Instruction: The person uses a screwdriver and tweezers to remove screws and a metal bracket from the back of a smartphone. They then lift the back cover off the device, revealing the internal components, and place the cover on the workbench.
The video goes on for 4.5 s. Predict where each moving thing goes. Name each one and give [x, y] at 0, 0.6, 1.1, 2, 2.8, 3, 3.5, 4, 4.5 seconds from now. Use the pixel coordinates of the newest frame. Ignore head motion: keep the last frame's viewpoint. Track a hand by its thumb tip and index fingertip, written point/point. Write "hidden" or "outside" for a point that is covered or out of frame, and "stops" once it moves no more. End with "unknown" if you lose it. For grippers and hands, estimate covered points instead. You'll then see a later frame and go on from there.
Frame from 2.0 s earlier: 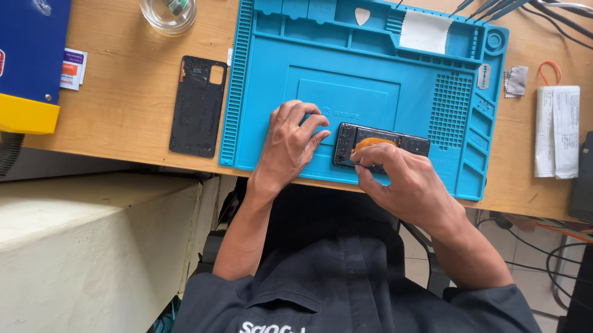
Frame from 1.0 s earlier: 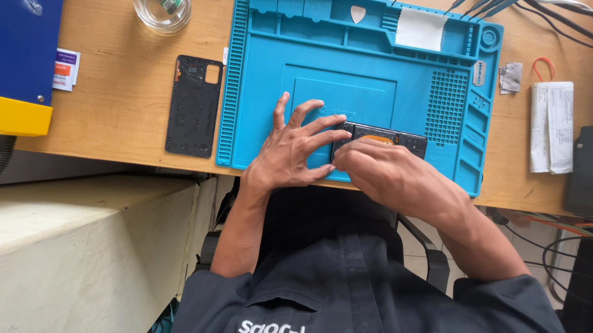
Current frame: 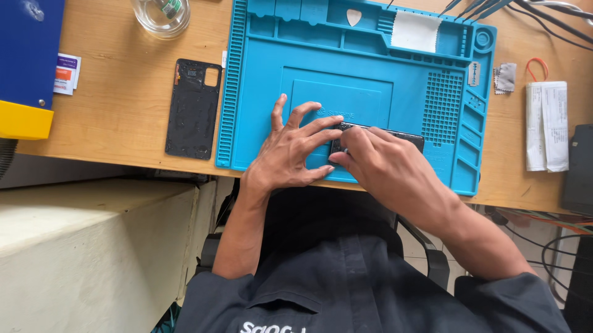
silver precision screwdriver: hidden hidden [350, 155] [351, 155] [349, 153] [352, 154] [361, 160] [405, 146] [383, 144]
left hand: [330, 168]/[346, 135] [331, 168]/[344, 136] [331, 168]/[344, 136] [331, 168]/[344, 137] [334, 166]/[332, 159] [335, 166]/[331, 159] [335, 165]/[332, 159] [328, 139]/[324, 140] [317, 126]/[316, 125]
right hand: [337, 154]/[347, 148] [345, 158]/[353, 158] [338, 157]/[352, 149] [348, 161]/[349, 148] [347, 159]/[346, 145] [346, 163]/[347, 144] [357, 165]/[356, 156] [397, 150]/[425, 150] [379, 146]/[398, 145]

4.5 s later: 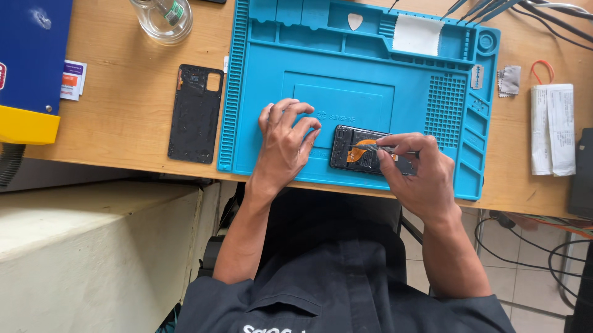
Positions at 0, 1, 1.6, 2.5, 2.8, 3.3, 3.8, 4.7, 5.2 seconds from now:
silver precision screwdriver: [385, 149] [357, 132] [360, 137] [361, 137] [364, 136] [363, 136] [361, 143] [368, 159] [353, 156]
left hand: [319, 130]/[317, 130] [311, 132]/[320, 119] [314, 134]/[321, 120] [339, 172]/[340, 141] [340, 172]/[340, 140] [342, 171]/[339, 139] [336, 156]/[340, 141] [321, 129]/[323, 129] [315, 125]/[326, 121]
right hand: [380, 151]/[399, 150] [348, 134]/[373, 125] [356, 138]/[365, 132] [359, 150]/[361, 128] [357, 148]/[365, 117] [357, 151]/[364, 124] [366, 147]/[378, 142] [356, 156]/[370, 156] [344, 157]/[349, 151]

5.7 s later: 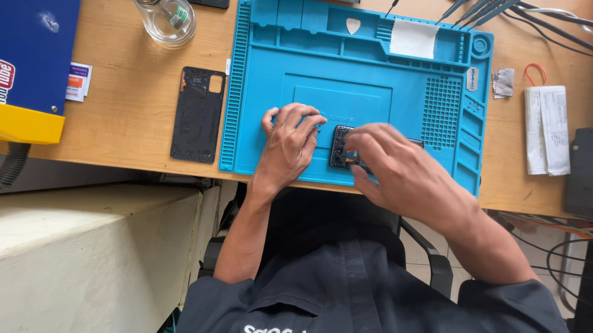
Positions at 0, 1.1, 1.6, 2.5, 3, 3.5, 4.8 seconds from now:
silver precision screwdriver: [353, 158] [355, 153] [360, 154] [358, 154] [360, 149] [366, 150] [411, 139]
left hand: [316, 129]/[327, 123] [318, 132]/[328, 125] [319, 133]/[329, 125] [333, 162]/[342, 141] [335, 169]/[342, 146] [334, 169]/[342, 146] [319, 127]/[322, 125]
right hand: [352, 163]/[350, 149] [355, 158]/[352, 142] [361, 158]/[353, 148] [358, 160]/[349, 153] [355, 157]/[352, 143] [363, 154]/[362, 139] [393, 138]/[408, 138]

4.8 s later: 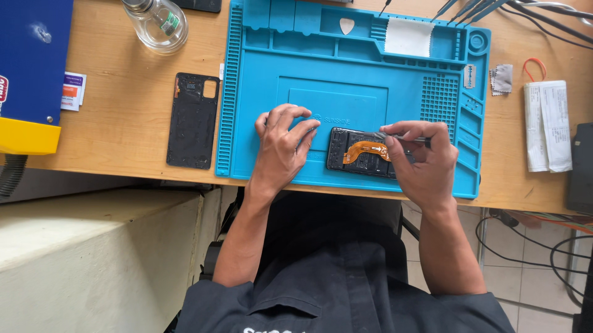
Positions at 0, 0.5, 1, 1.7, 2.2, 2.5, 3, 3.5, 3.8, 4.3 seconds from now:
black smartphone with orange flex cable: [372, 154] [372, 154] [372, 154] [372, 154] [372, 154] [373, 156] [385, 160] [388, 160] [381, 145] [376, 137]
silver precision screwdriver: [408, 140] [438, 141] [427, 165] [430, 164] [448, 135] [402, 146] [412, 133] [442, 211] [433, 186] [430, 149]
metal tweezers: [445, 8] [445, 8] [445, 8] outside [301, 89] [282, 151] [321, 180] [313, 149] [309, 152] [336, 176]
left hand: [315, 129]/[318, 127] [320, 130]/[317, 124] [440, 38]/outside outside [342, 119]/[337, 112] [322, 148]/[310, 145] [351, 189]/[342, 181] [342, 161]/[340, 149] [335, 162]/[333, 162] [366, 185]/[359, 185]
right hand: [389, 139]/[405, 139] [441, 132]/[471, 128] [448, 131]/[445, 132] [451, 131]/[445, 131] [444, 145]/[427, 133] [368, 177]/[382, 133] [397, 181]/[380, 136] [419, 187]/[427, 167] [409, 170]/[419, 139] [409, 132]/[416, 101]

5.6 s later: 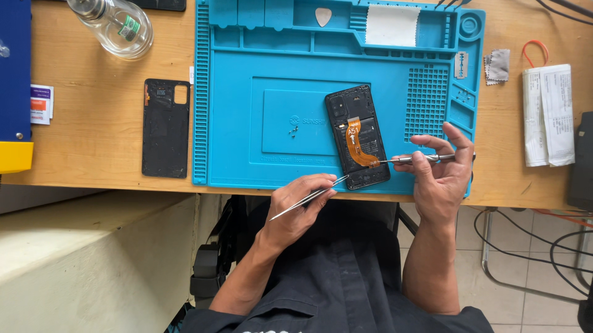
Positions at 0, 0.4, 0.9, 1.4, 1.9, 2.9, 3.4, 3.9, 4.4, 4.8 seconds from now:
silver precision screwdriver: [427, 159] [420, 163] [408, 174] [409, 174] [403, 178] [390, 192] [383, 192] [374, 191] [370, 196] [349, 185]
metal tweezers: [309, 198] [305, 192] [304, 183] [313, 199] [306, 169] [308, 164] [309, 164] [309, 163] [311, 160] [314, 158]
left hand: [335, 190]/[334, 185] [337, 186]/[330, 182] [336, 184]/[329, 179] [340, 195]/[333, 187] [336, 175]/[331, 174] [334, 172]/[331, 172] [334, 171]/[330, 173] [334, 169]/[331, 171] [335, 167]/[330, 169] [339, 165]/[334, 169]
right hand: [419, 153]/[448, 126] [412, 156]/[467, 129] [389, 164]/[471, 158] [392, 164]/[465, 155] [382, 174]/[459, 159] [366, 187]/[419, 187] [359, 185]/[398, 185] [352, 187]/[371, 197] [350, 189]/[363, 187] [354, 194]/[350, 191]

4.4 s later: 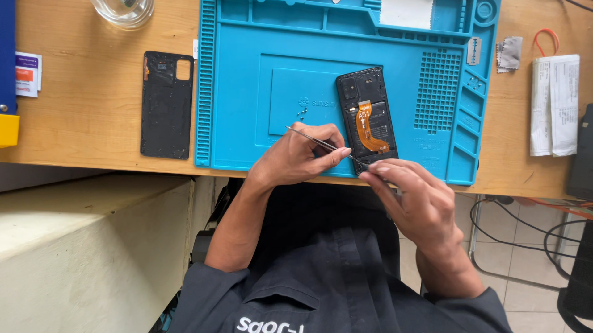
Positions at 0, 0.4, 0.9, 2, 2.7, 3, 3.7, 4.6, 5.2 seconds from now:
silver precision screwdriver: [385, 179] [365, 168] [371, 165] [377, 167] [393, 174] [394, 173] [399, 169] [402, 163] [398, 166]
metal tweezers: [322, 143] [325, 140] [323, 136] [323, 134] [323, 133] [321, 135] [315, 154] [318, 191] [326, 201]
left hand: [346, 150]/[341, 153] [350, 149]/[344, 153] [351, 149]/[342, 152] [352, 149]/[342, 151] [351, 149]/[341, 150] [350, 150]/[342, 150] [345, 169]/[339, 158] [345, 185]/[342, 176] [347, 189]/[339, 185]
right hand: [363, 173]/[379, 170] [370, 177]/[367, 173] [385, 180]/[385, 174] [382, 178]/[390, 174] [390, 180]/[405, 178] [390, 179]/[407, 178] [385, 178]/[407, 165] [397, 167]/[418, 165] [394, 170]/[414, 173]

